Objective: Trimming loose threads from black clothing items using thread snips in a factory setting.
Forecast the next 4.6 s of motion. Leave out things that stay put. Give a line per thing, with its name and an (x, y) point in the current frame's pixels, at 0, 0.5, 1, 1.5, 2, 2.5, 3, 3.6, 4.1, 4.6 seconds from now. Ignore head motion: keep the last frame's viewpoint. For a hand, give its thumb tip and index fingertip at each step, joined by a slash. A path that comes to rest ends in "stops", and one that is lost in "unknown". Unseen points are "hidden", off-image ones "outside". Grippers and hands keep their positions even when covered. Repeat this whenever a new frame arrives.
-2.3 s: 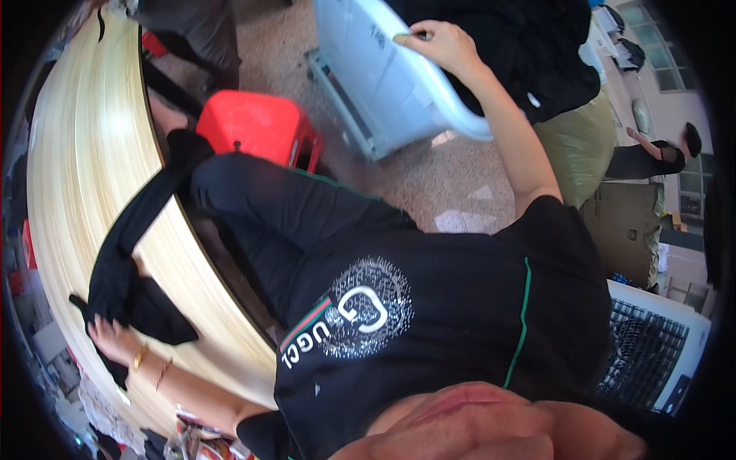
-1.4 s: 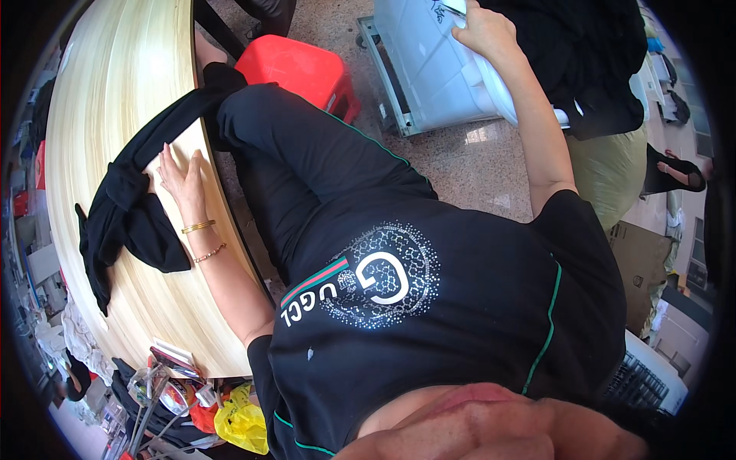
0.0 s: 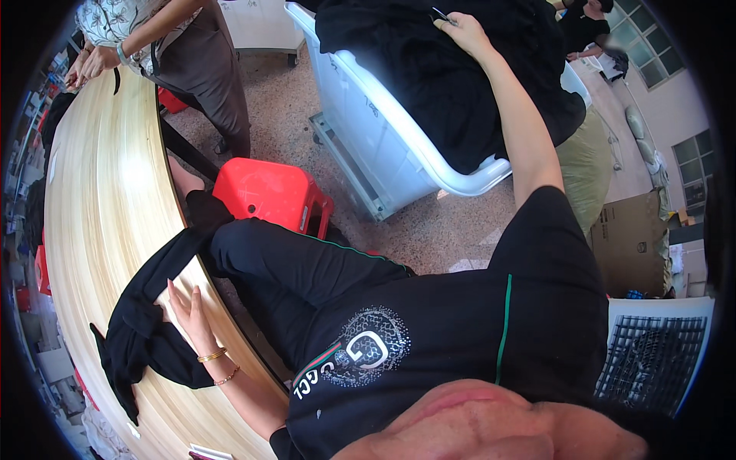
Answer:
metal thread snips: (443, 16) hidden hidden hidden (344, 225) (352, 193) (340, 172) (306, 227) (307, 204) (288, 216)
black long-sleeved garment: (431, 52) (333, 173) (244, 311) (274, 272) (277, 260) (263, 237) (263, 238) (240, 229) (256, 248) (244, 245)
left hand: (193, 287)/(169, 277) (250, 157)/(273, 143) (179, 270)/(188, 244) (218, 276)/(215, 257) (333, 286)/(338, 274) (293, 230)/(290, 223) (264, 213)/(268, 205) (276, 230)/(265, 224) (262, 227)/(269, 220) (261, 227)/(268, 221)
right hand: (436, 23)/(442, 26) (381, 239)/(361, 222) (151, 328)/(155, 329) (263, 208)/(260, 194) (340, 234)/(336, 232) (341, 210)/(330, 197) (323, 189)/(320, 178) (286, 261)/(294, 244) (305, 221)/(288, 195) (289, 234)/(269, 208)

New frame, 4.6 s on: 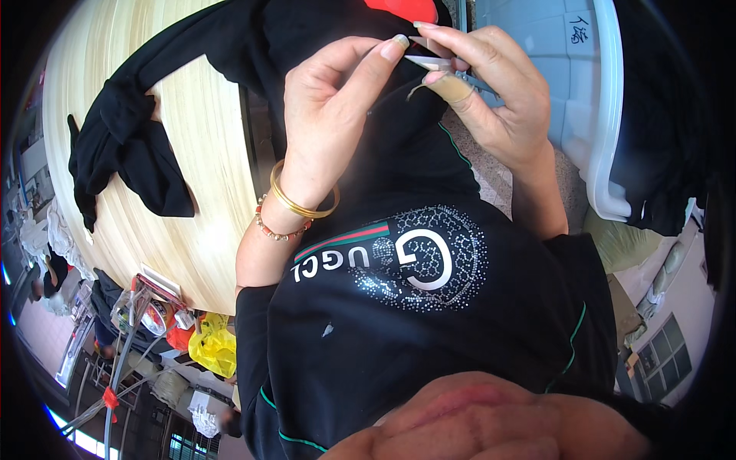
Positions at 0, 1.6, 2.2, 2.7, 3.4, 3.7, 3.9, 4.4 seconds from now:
metal thread snips: (446, 64) (455, 16) (385, 48) (388, 34) (402, 53) (392, 55) (373, 48) (483, 15)
black long-sleeved garment: (339, 58) (295, 124) (341, 79) (344, 83) (343, 84) (343, 86) (334, 79) hidden
left hand: (392, 49)/(402, 46) (100, 224)/(107, 187) (314, 37)/(332, 31) (322, 40)/(339, 32) (321, 60)/(338, 44) (329, 59)/(348, 49) (327, 57)/(345, 48) unknown
right hand: (424, 85)/(427, 33) (384, 87)/(317, 43) (373, 64)/(362, 19) (372, 57)/(360, 13) (396, 67)/(373, 25) (395, 67)/(369, 34) (385, 64)/(363, 34) (464, 25)/outside

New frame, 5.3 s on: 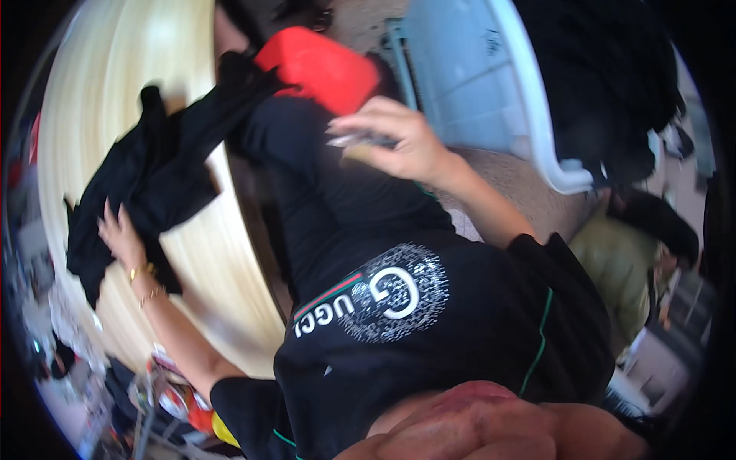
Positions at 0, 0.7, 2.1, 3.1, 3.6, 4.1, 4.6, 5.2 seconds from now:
metal thread snips: (363, 140) (623, 39) (592, 272) (549, 124) (471, 158) (410, 186) (401, 198) (391, 188)
black long-sleeved garment: (161, 172) (182, 169) (182, 169) (182, 169) (182, 169) (182, 169) (182, 169) hidden
black buttoned garment with white label: hidden (605, 65) (422, 275) (396, 200) (381, 217) (372, 220) (356, 217) (366, 223)
left hand: (124, 209)/(112, 198) (115, 189)/(94, 184) (286, 327)/(313, 297) (387, 200)/(371, 156) (354, 265)/(355, 258) (338, 249)/(339, 242) (354, 253)/(353, 237) (364, 225)/(360, 213)
right hand: (353, 151)/(344, 125) (614, 38)/(645, 33) (549, 289)/(545, 260) (539, 172)/(538, 156) (500, 209)/(484, 200) (404, 194)/(407, 189) (396, 222)/(380, 207) (387, 202)/(373, 185)

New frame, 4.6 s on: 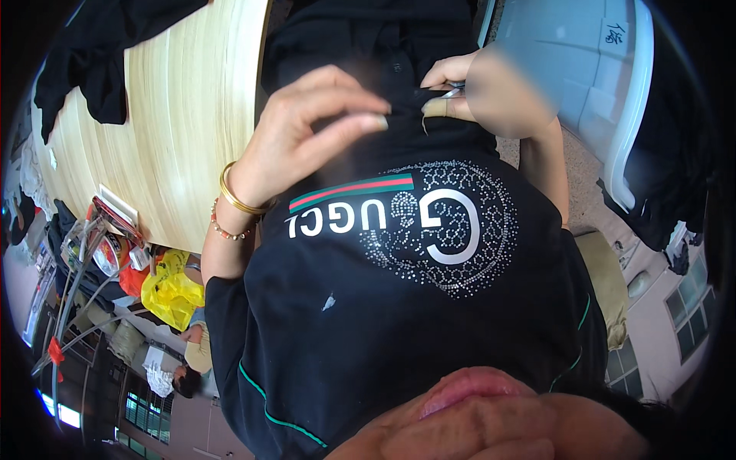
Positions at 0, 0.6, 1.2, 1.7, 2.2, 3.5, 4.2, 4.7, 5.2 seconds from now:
metal thread snips: (453, 89) (452, 69) (436, 70) (428, 70) (422, 62) (456, 12) outside outside outside
black buttoned garment with white label: (391, 80) (396, 96) (393, 92) (390, 94) (385, 91) (369, 29) (359, 23) (389, 23) (369, 25)
left hand: (371, 120)/(378, 101) (394, 95)/(394, 81) (386, 84)/(384, 68) (384, 84)/(385, 70) (380, 77)/(379, 62) outside outside (346, 9)/outside outside
right hand: (434, 112)/(422, 86) (440, 82)/(429, 55) (430, 84)/(417, 59) (428, 82)/(407, 55) (426, 75)/(408, 51) (430, 26)/outside (397, 3)/outside outside outside

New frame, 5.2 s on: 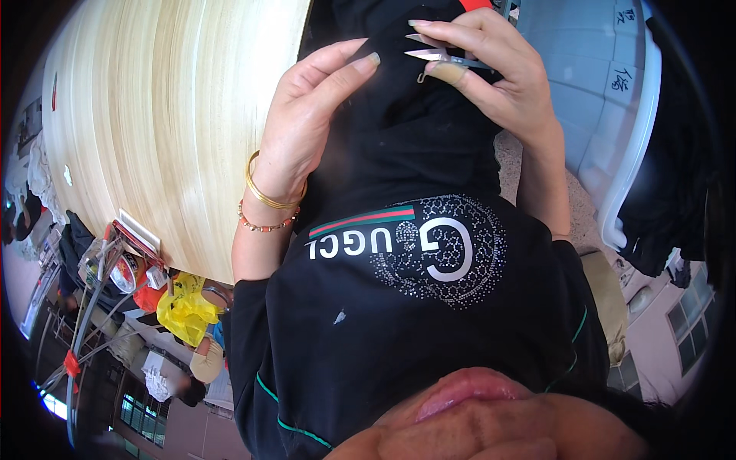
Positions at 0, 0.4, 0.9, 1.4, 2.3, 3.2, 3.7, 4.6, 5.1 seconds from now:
metal thread snips: (444, 55) (429, 48) (473, 15) (498, 13) (411, 66) (533, 38) (533, 55) (617, 150) (692, 172)
black buttoned garment with white label: (403, 98) (404, 99) (427, 94) (432, 92) (397, 107) (103, 31) (83, 43) (111, 14) outside
left hand: (364, 66)/(377, 42) (369, 70)/(383, 45) (402, 93)/(374, 50) (376, 79)/(375, 57) (380, 84)/(387, 78) (83, 79)/(71, 92) (138, 3)/(99, 21) outside/(107, 2) outside
right hand: (437, 74)/(424, 21) (427, 53)/(416, 20) (428, 18)/(453, 19) (446, 6)/(467, 7) (422, 74)/(406, 47) (513, 40)/(512, 11) (514, 52)/(511, 26) (594, 133)/(616, 117) unknown

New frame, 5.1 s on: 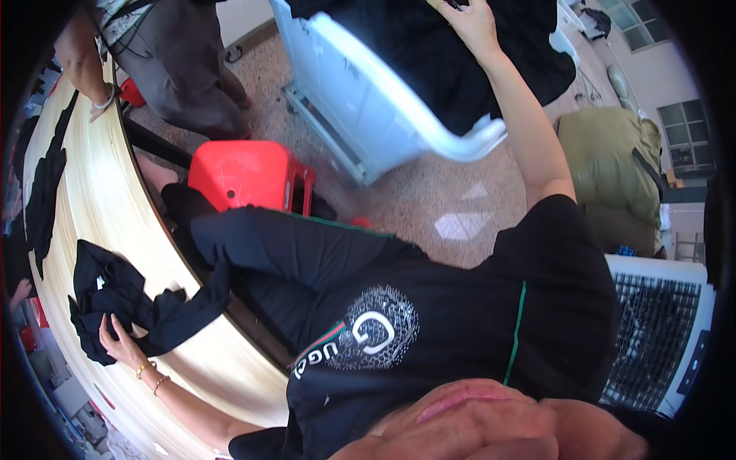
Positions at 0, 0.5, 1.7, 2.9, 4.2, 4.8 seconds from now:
metal thread snips: (453, 5) hidden (329, 252) (333, 60) (412, 130) (324, 179)
black buttoned garment with white label: (115, 305) (105, 308) (261, 275) (227, 316) (242, 307) (292, 273)
left hand: (111, 317)/(103, 316) (132, 278)/(122, 268) (203, 276)/(203, 258) (159, 373)/(156, 336) (162, 392)/(171, 382) (254, 280)/(251, 278)
right hand: outside outside (331, 276)/(293, 263) (384, 77)/(342, 104) (430, 162)/(403, 168) (316, 206)/(301, 199)

